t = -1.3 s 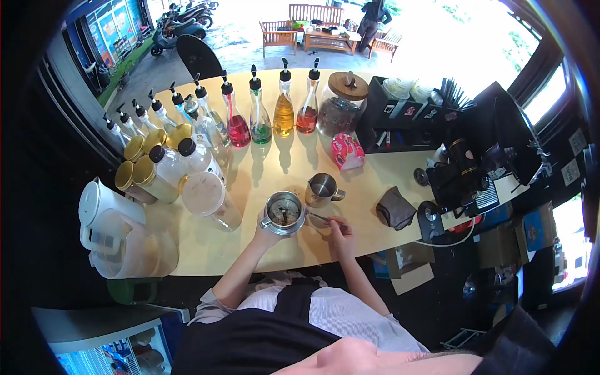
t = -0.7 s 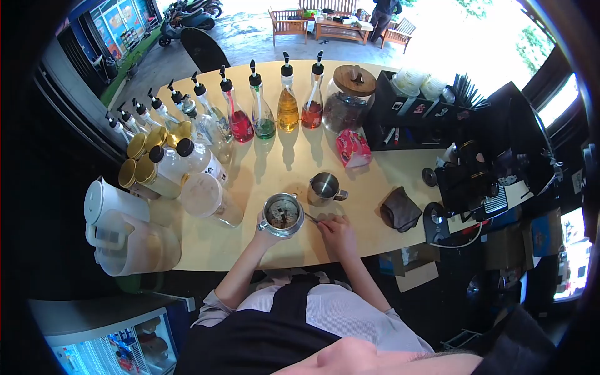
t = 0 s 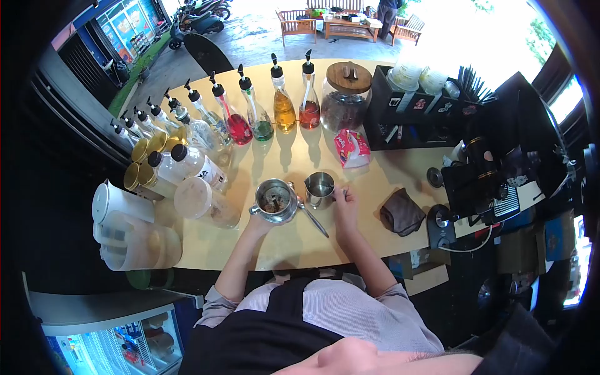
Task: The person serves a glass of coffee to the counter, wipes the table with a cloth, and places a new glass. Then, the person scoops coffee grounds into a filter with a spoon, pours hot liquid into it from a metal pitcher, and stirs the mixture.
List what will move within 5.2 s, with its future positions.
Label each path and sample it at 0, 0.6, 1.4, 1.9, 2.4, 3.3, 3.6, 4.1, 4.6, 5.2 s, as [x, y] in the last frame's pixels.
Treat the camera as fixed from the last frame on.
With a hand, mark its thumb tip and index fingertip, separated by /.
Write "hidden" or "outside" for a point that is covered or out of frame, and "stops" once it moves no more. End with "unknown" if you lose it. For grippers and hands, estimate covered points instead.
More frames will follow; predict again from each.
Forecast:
stainless steel pitcher: [320, 189] [313, 171] [288, 177] [276, 173] [269, 176] [290, 175] [290, 168] [277, 163] [267, 168] [275, 172]
left hand: [294, 216]/[291, 189] [291, 221]/[295, 195] [295, 220]/[293, 199] stops
right hand: [334, 185]/[335, 195] [331, 142]/[335, 160] [289, 151]/[307, 161] [273, 152]/[294, 161] [265, 158]/[285, 167] [290, 154]/[312, 161] [292, 147]/[313, 154] [275, 141]/[297, 150] [265, 148]/[284, 155] [276, 154]/[297, 160]

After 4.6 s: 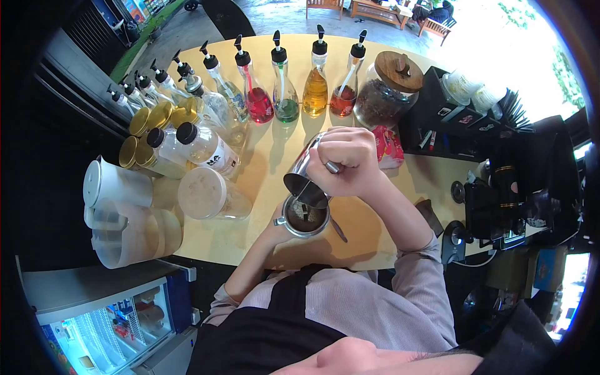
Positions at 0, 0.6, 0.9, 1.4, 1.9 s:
stainless steel pitcher: [308, 178] [321, 187] [327, 185] [356, 179] [360, 215]
right hand: [312, 154]/[337, 168] [327, 166]/[354, 178] [336, 161]/[359, 175] [379, 161]/[380, 175] [383, 200]/[384, 211]

